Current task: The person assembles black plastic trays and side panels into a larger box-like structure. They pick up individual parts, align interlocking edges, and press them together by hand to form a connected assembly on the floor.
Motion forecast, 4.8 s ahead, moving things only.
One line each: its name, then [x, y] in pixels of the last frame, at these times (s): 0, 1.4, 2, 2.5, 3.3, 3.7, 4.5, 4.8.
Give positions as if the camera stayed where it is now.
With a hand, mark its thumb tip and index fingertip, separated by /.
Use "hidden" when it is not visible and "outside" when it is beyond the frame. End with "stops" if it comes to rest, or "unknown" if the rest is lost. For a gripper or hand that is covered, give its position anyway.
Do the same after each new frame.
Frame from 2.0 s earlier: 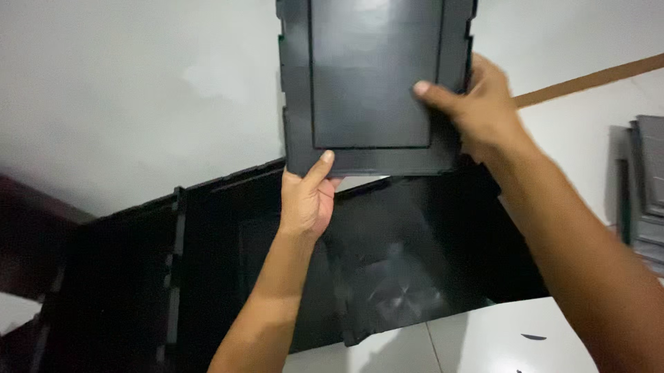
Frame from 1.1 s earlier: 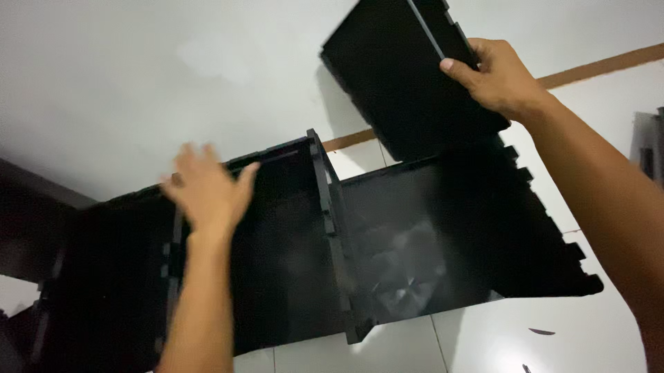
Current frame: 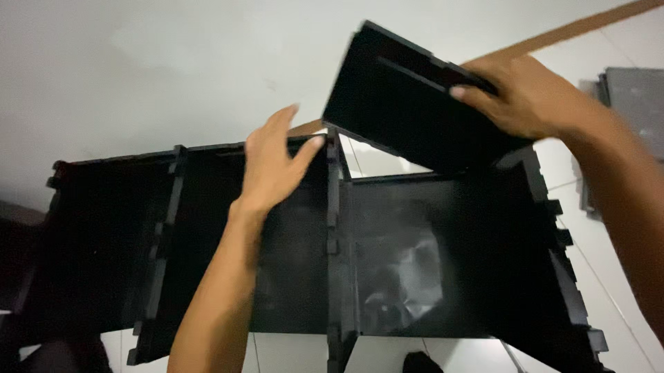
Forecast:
black plastic side panel: [420, 106] [439, 105] [443, 106] [435, 125] [436, 136] [433, 142] stops
left hand: [314, 144]/[291, 110] [352, 130]/[341, 105] [343, 146]/[344, 123] [336, 144]/[337, 128] [339, 145]/[338, 120] [337, 144]/[342, 125] [338, 142]/[342, 125] [334, 130]/[340, 126]
right hand: [455, 88]/[463, 73] [419, 94]/[404, 88] [412, 94]/[406, 78] [402, 110]/[395, 95] [401, 121]/[397, 108] [397, 129]/[394, 119] [396, 129]/[393, 118] [385, 133]/[386, 122]

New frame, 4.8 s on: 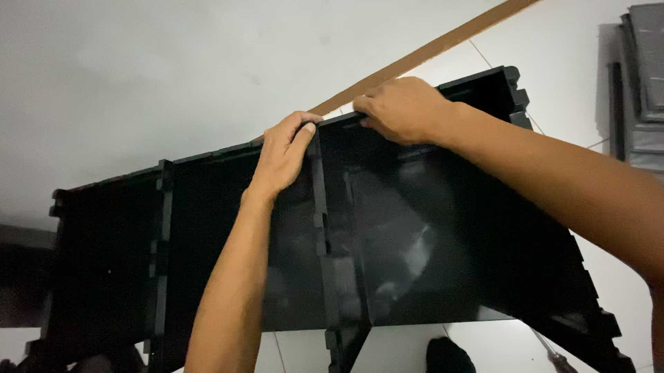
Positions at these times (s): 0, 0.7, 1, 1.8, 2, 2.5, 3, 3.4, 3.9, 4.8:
black plastic side panel: [415, 128] [407, 136] [400, 139] [390, 142] [390, 147] [424, 144] [440, 156] [436, 158] [447, 147] [439, 150]
black plastic three-compartment assembly: [265, 243] [265, 243] [254, 259] [241, 237] [238, 234] [252, 211] [242, 243] stops
left hand: [310, 125]/[318, 119] [315, 131]/[318, 123] [322, 143]/[315, 126] [311, 135]/[313, 136] [316, 143]/[316, 140] [374, 169]/[356, 141] [397, 203]/[365, 184] [399, 200]/[361, 184] stops
right hand: [367, 122]/[369, 110] [355, 126]/[351, 119] [392, 124]/[387, 99] [463, 125]/[473, 94] [462, 140]/[477, 114] [376, 142]/[372, 120] [367, 150]/[369, 141] [365, 155]/[367, 145] [365, 150]/[369, 141] [362, 157]/[364, 150]

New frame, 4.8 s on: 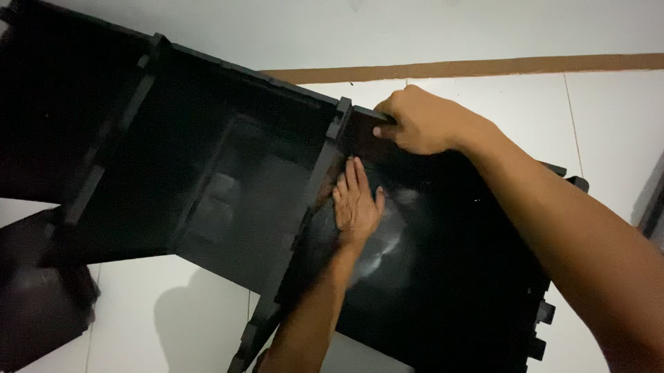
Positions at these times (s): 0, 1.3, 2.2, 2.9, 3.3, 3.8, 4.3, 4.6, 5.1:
black plastic side panel: [451, 166] [434, 155] [439, 153] [418, 153] [408, 149] [416, 141] [415, 143] [414, 145] [410, 146]
left hand: [379, 190]/[354, 159] [378, 190]/[349, 158] [380, 189]/[354, 157] [372, 188]/[350, 153] [410, 191]/[410, 159] [516, 151]/[509, 155] [510, 153]/[506, 161] [503, 156]/[503, 162] [508, 155]/[508, 162]
right hand: [378, 134]/[382, 128] [421, 145]/[429, 128] [449, 148]/[458, 127] [517, 180]/[524, 179] [502, 171]/[504, 163] [538, 174]/[522, 166] [549, 175]/[532, 170] [549, 177]/[535, 172] [546, 180]/[530, 173]

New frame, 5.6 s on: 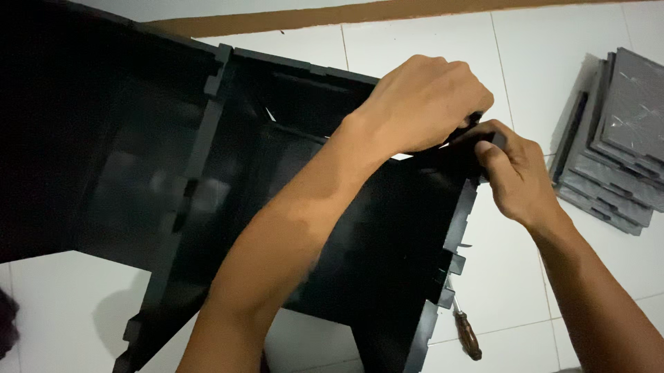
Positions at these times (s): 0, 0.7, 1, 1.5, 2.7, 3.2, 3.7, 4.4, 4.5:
black plastic side panel: [348, 106] [335, 102] [327, 101] [330, 104] [320, 106] [319, 105] [315, 105] [315, 100] [320, 101]
left hand: [460, 111]/[451, 117] [450, 105]/[443, 114] [458, 112]/[443, 110] [452, 118]/[434, 116] [434, 105]/[420, 115] [437, 107]/[421, 118] [447, 107]/[435, 108] [443, 101]/[433, 102] [446, 101]/[448, 93]
right hand: [487, 150]/[465, 145] [494, 144]/[455, 158] [491, 142]/[450, 148] [492, 145]/[451, 141] [483, 144]/[454, 146] [480, 141]/[448, 139] [473, 150]/[438, 143] [464, 139]/[447, 151] [458, 135]/[453, 145]

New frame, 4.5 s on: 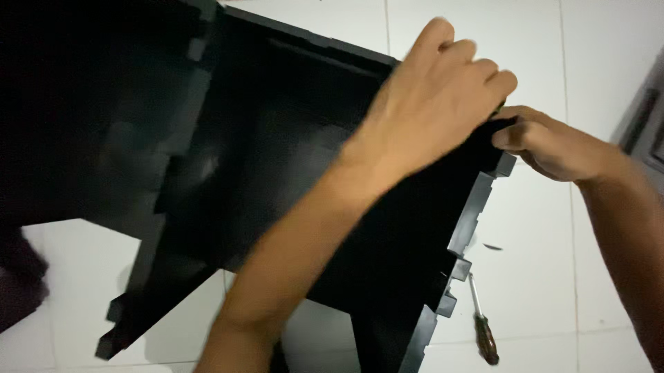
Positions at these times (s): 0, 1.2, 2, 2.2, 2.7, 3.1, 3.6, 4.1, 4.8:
black plastic side panel: [353, 85] [359, 77] [370, 82] [365, 88] [362, 86] [368, 84] [369, 90] [368, 92] [401, 121]
left hand: [487, 96]/[490, 88] [415, 145]/[408, 136] [411, 134]/[419, 122] [424, 145]/[434, 132] [476, 109]/[477, 107] [472, 115]/[476, 118] [484, 114]/[477, 118] [475, 116]/[469, 120] [398, 105]/[409, 54]
right hand: [489, 136]/[482, 146] [472, 116]/[487, 122] [473, 118]/[488, 120] [473, 125]/[481, 123] [485, 174]/[496, 114] [476, 185]/[492, 116] [493, 167]/[473, 139] [490, 180]/[458, 164] [502, 179]/[530, 122]

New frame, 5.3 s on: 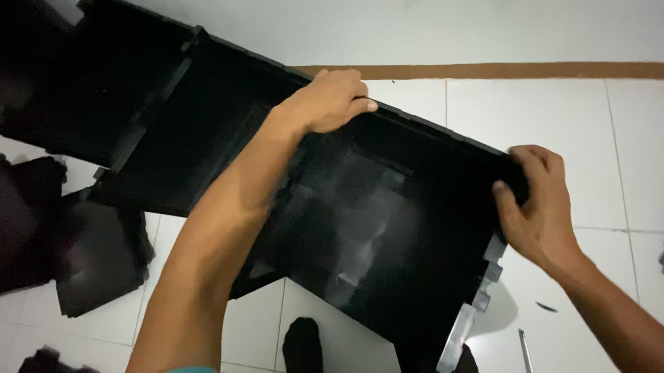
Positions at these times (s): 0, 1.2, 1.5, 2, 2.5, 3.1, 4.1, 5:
black plastic side panel: [425, 150] [524, 154] [507, 151] [419, 160] [453, 158] [499, 155] [480, 190] hidden
black plastic three-compartment assembly: [228, 155] [309, 186] [311, 186] [318, 211] [339, 221] [367, 183] [348, 204] [348, 204]
left hand: [374, 101]/[362, 100] [261, 86]/[248, 48] [260, 83]/[245, 48] [208, 84]/[186, 41] [146, 112]/[117, 89] [132, 103]/[121, 78] [158, 154]/[140, 106] outside
right hand: [498, 183]/[514, 148] [386, 133]/[409, 84] [430, 125]/[415, 90] [360, 156]/[363, 112] [270, 135]/[278, 86] [452, 142]/[483, 89] [311, 192]/[303, 145] outside

